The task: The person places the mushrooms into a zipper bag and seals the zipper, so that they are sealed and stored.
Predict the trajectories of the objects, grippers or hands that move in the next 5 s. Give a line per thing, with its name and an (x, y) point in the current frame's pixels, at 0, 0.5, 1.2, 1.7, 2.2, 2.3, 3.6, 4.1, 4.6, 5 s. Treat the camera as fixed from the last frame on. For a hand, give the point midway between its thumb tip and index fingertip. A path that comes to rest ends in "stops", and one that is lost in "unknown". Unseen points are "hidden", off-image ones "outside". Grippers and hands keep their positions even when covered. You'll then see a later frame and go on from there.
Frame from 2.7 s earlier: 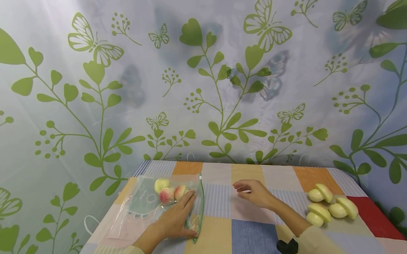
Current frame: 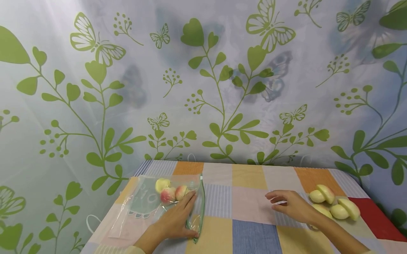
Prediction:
pale yellow toy mushroom: (321, 212) (321, 212) (321, 212) (321, 212) (321, 212) (318, 216) (314, 214) (299, 207) (287, 204) (278, 203)
right hand: (272, 203) (281, 202) (299, 201) (315, 204) (323, 210) (323, 212) (316, 211) (304, 205) (290, 203) (281, 199)

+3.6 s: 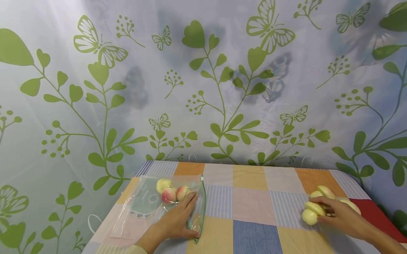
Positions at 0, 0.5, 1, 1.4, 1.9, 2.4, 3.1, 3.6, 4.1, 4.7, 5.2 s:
pale yellow toy mushroom: (313, 213) (299, 206) (287, 204) (278, 202) (267, 202) (253, 199) (234, 196) (223, 196) (213, 196) (204, 197) (200, 198)
right hand: (317, 212) (304, 205) (291, 203) (281, 200) (270, 201) (258, 198) (238, 196) (226, 195) (216, 195) (207, 196) (203, 197)

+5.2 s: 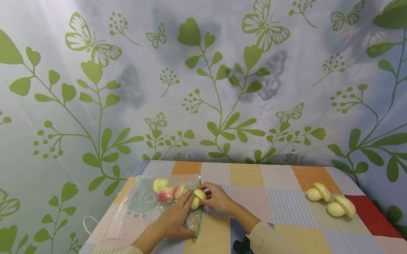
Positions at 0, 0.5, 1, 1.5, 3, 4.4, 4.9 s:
pale yellow toy mushroom: (198, 198) (198, 196) (196, 196) (194, 196) (179, 194) stops
right hand: (201, 196) (200, 196) (199, 197) (197, 198) (201, 199) (224, 194) (236, 195)

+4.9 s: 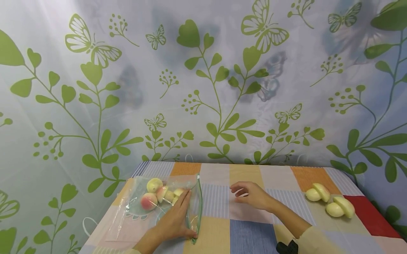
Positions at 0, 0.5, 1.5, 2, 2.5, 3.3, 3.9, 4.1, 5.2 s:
right hand: (235, 195) (250, 195) (281, 192) (296, 191) (319, 189) (342, 191) (342, 199) (343, 201) unknown

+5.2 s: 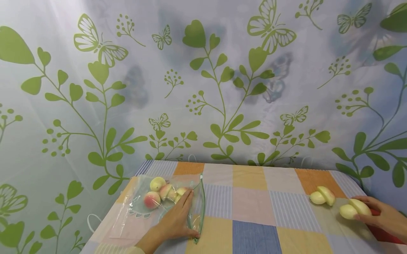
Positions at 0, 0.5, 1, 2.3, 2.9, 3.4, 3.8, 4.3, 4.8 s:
pale yellow toy mushroom: hidden (352, 204) (348, 201) (318, 196) (305, 196) (294, 197) (287, 196) (279, 195) (274, 194)

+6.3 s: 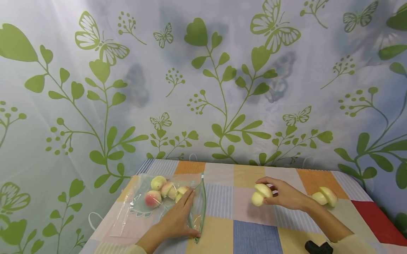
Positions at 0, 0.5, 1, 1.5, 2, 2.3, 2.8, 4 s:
pale yellow toy mushroom: (261, 194) (254, 194) (249, 195) (244, 196) (238, 197) (235, 197) (229, 198) (207, 199)
right hand: (262, 193) (256, 193) (250, 194) (245, 196) (240, 197) (237, 197) (230, 198) (208, 198)

